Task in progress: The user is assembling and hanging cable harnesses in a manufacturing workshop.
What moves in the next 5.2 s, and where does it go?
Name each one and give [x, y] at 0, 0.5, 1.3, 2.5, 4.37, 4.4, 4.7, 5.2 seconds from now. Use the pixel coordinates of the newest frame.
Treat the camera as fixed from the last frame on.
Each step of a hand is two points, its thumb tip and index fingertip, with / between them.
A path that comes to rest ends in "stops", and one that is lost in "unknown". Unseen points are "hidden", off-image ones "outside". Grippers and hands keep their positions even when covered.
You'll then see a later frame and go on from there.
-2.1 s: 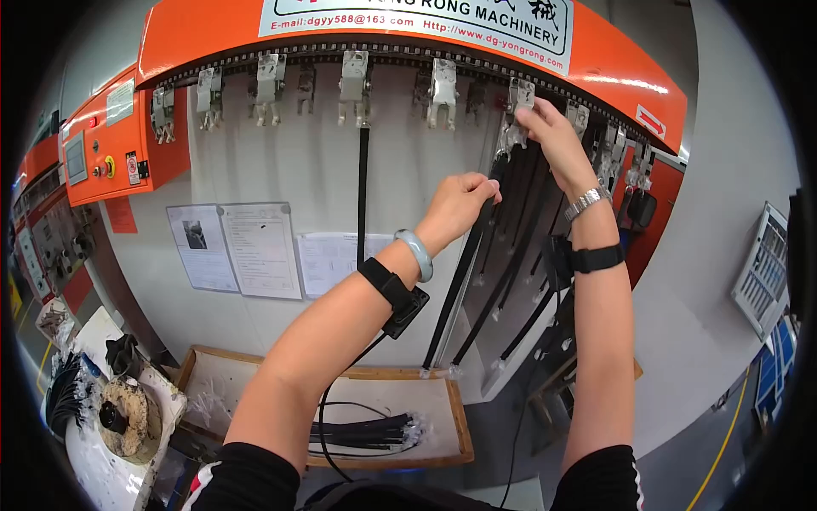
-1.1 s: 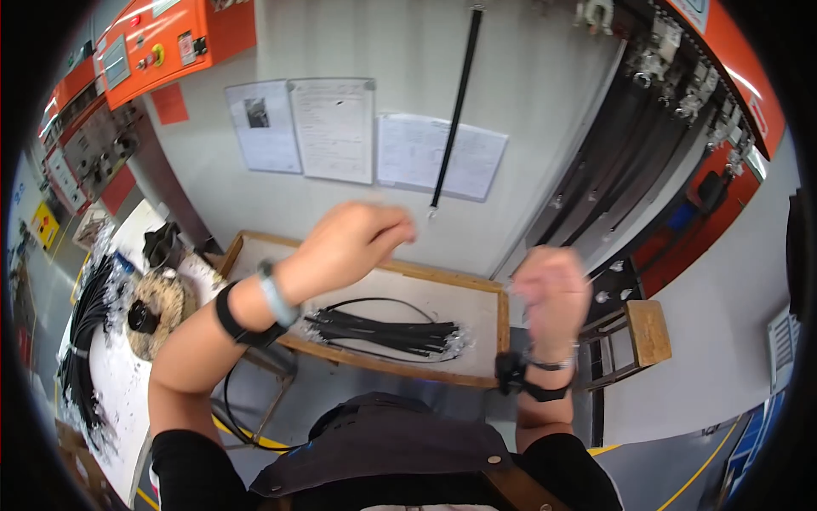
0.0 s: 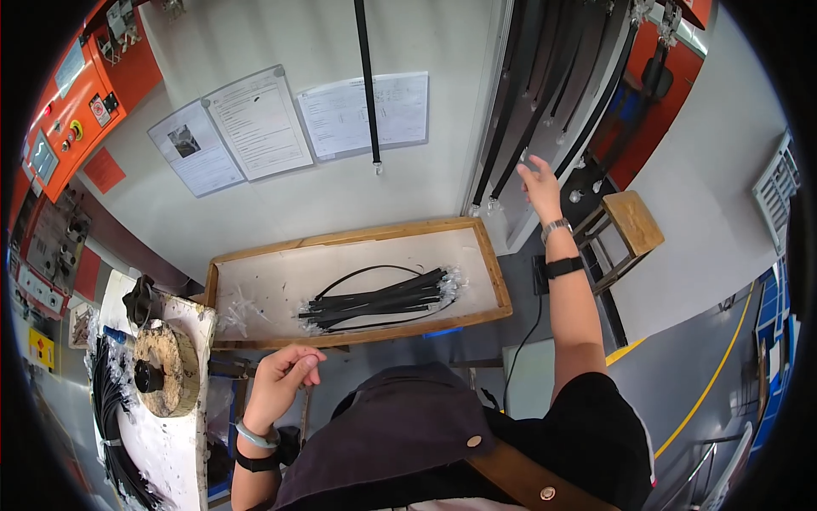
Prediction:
black strap with wrapped metal clasps: [366, 70] [366, 70] [366, 70] [366, 70] [379, 299] [373, 305] hidden hidden
left hand: [314, 359]/[323, 361] [330, 350]/[340, 353] [344, 343]/[353, 346] [325, 127]/[317, 122] [331, 356]/[333, 356] [327, 369]/[330, 369] [254, 444]/[263, 444] [125, 480]/[126, 481]
right hand: [521, 165]/[530, 160] [530, 169]/[537, 179] [540, 170]/[546, 176] outside [425, 287]/[423, 283] [423, 284]/[421, 280] [420, 279]/[426, 280] [356, 360]/[354, 360]

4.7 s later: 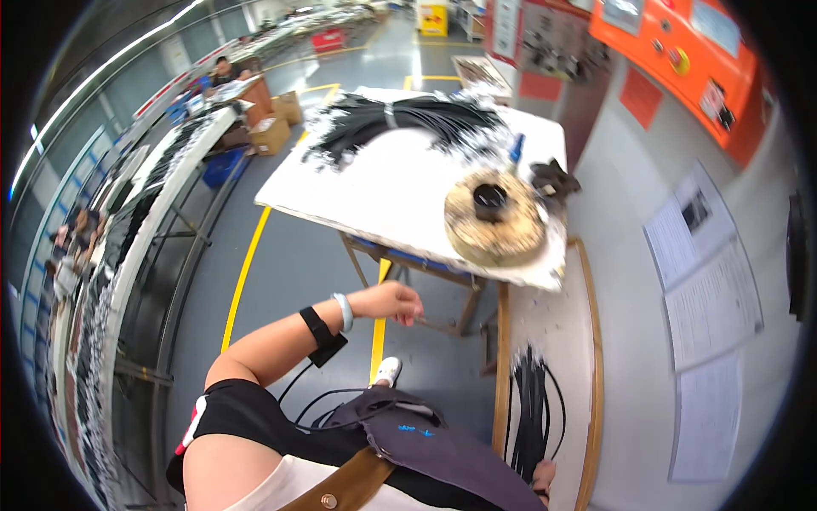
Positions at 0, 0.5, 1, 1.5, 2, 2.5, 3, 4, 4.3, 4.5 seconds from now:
black strap with wrapped metal clasps: hidden hidden hidden hidden [415, 108] [375, 100] [298, 73] [615, 285] [649, 263] [652, 260]
left hand: [417, 309]/[415, 315] [350, 120]/[350, 120] [378, 112]/[384, 113] [385, 104]/[390, 103] [395, 113]/[393, 109] [358, 96]/[368, 92] [278, 68]/[282, 62] [450, 268]/[466, 269] [512, 307]/[533, 312] [532, 308]/[546, 309]
right hand: [543, 461]/[540, 465] [481, 398]/[480, 395] [468, 416]/[468, 415] [466, 415]/[466, 416] [464, 409]/[464, 410] [461, 414]/[457, 416] [430, 347]/[431, 350] [688, 380]/[695, 346] [646, 357]/[654, 334] [648, 339]/[650, 318]

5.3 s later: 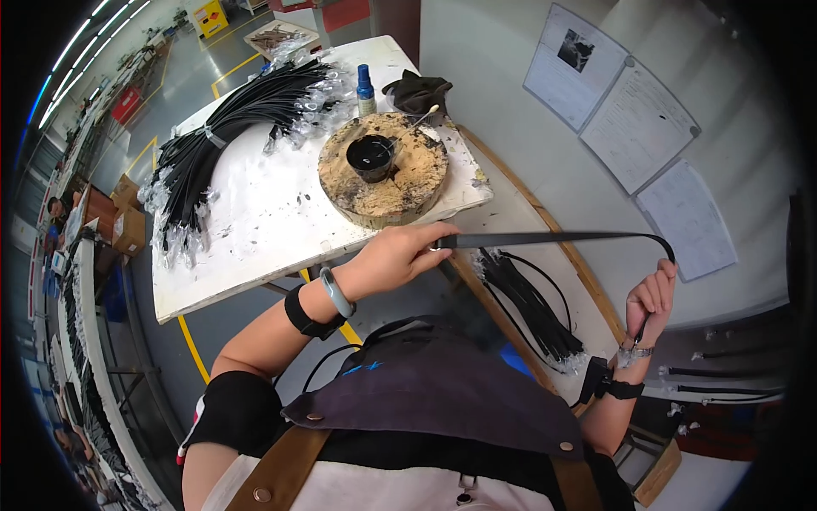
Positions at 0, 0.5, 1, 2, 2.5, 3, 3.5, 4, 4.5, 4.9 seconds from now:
black strap with wrapped metal clasps: [613, 235] [596, 163] [594, 200] [464, 218] [508, 223] [498, 196] [497, 197] [504, 198] [501, 200] [518, 219]
thin paint applicator swab: [421, 119] [421, 119] [421, 119] [403, 121] [460, 166] [475, 198] [475, 198] [475, 198] [476, 198] [460, 168]
left hand: [445, 254]/[458, 232] [502, 267]/[517, 273] [455, 274]/[448, 268] [381, 288]/[373, 280] [390, 269]/[379, 260] [400, 274]/[395, 263] [401, 274]/[394, 264] [401, 275]/[396, 263] [399, 277]/[394, 266] [397, 277]/[386, 268]
right hand: [674, 264]/[669, 274] [619, 218]/[603, 209] [619, 211]/[610, 206] [421, 94]/[416, 115] [521, 113]/[503, 131] [533, 146]/[515, 165] unknown

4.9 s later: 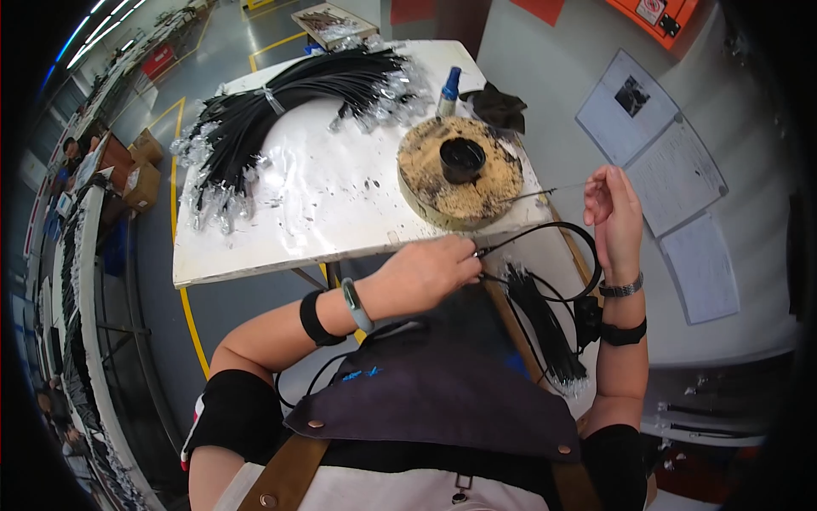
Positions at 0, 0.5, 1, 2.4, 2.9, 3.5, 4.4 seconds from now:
black strap with wrapped metal clasps: [592, 245] [558, 240] [620, 210] [617, 217] [615, 216] [565, 239] [556, 197]
thin paint applicator swab: [549, 190] [514, 140] [589, 227] [587, 244] [593, 244] [511, 139] [533, 210]
left hand: [472, 280]/[464, 270] [465, 281]/[454, 273] [507, 248]/[495, 241] [514, 252]/[502, 247] [513, 250]/[502, 246] [469, 263]/[461, 286] [465, 249]/[446, 270]
right hand: [615, 168]/[596, 176] [551, 120]/[536, 129] [654, 214]/[636, 219] [650, 239]/[630, 242] [650, 239]/[630, 242] [566, 112]/[548, 121] [586, 166]/[570, 182]

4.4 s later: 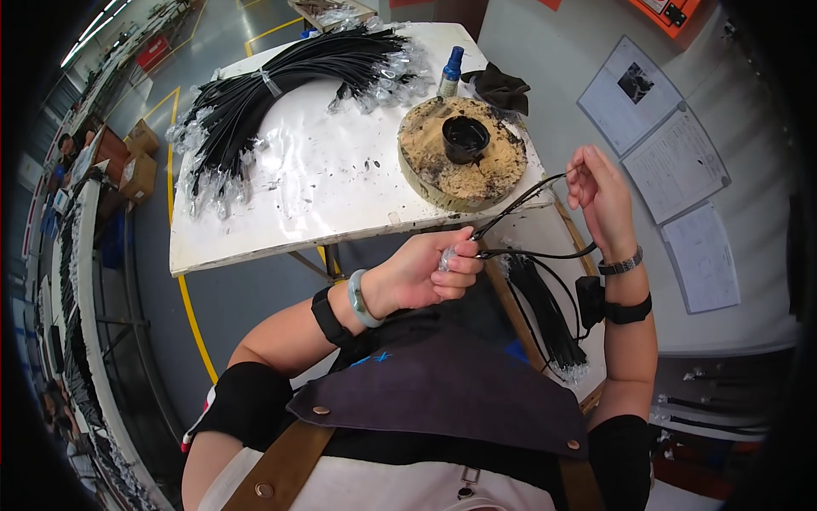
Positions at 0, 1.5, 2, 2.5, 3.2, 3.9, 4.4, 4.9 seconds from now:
black strap with wrapped metal clasps: [562, 178] hidden [561, 184] [574, 198] [597, 169] stops
thin paint applicator swab: [539, 190] [544, 193] [526, 156] [507, 122] [557, 221] [560, 230] [570, 231] [573, 229]

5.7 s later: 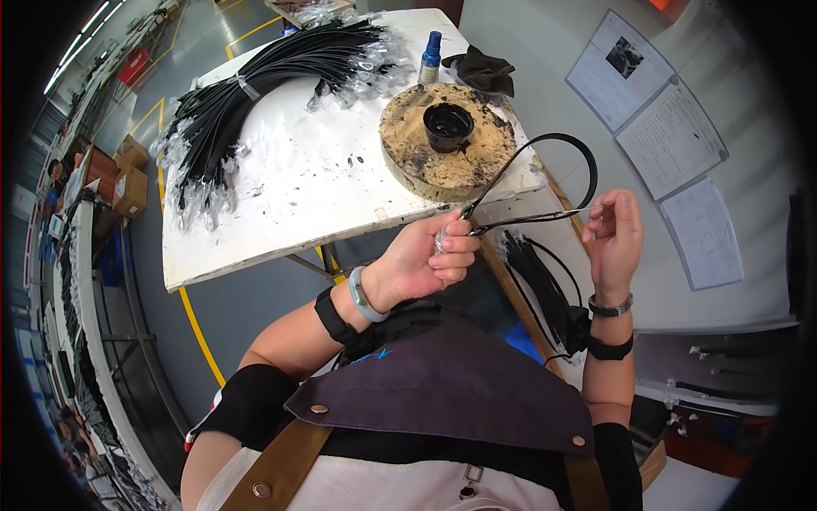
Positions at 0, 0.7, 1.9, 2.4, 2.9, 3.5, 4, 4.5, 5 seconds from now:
black strap with wrapped metal clasps: [583, 147] [556, 178] [726, 340] [722, 367] [740, 356] [751, 367] [752, 373] [753, 370] [751, 366]
thin paint applicator swab: [564, 213] [500, 105] hidden hidden hidden hidden hidden hidden hidden
left hand: [458, 210]/[443, 231] [427, 223]/[409, 246] [617, 297]/[606, 298] [746, 348]/[743, 350] [776, 342]/[772, 344] unknown
right hand: [626, 195]/[604, 200] [560, 110]/[560, 97] [751, 326]/[742, 311] [742, 354]/[738, 345] unknown

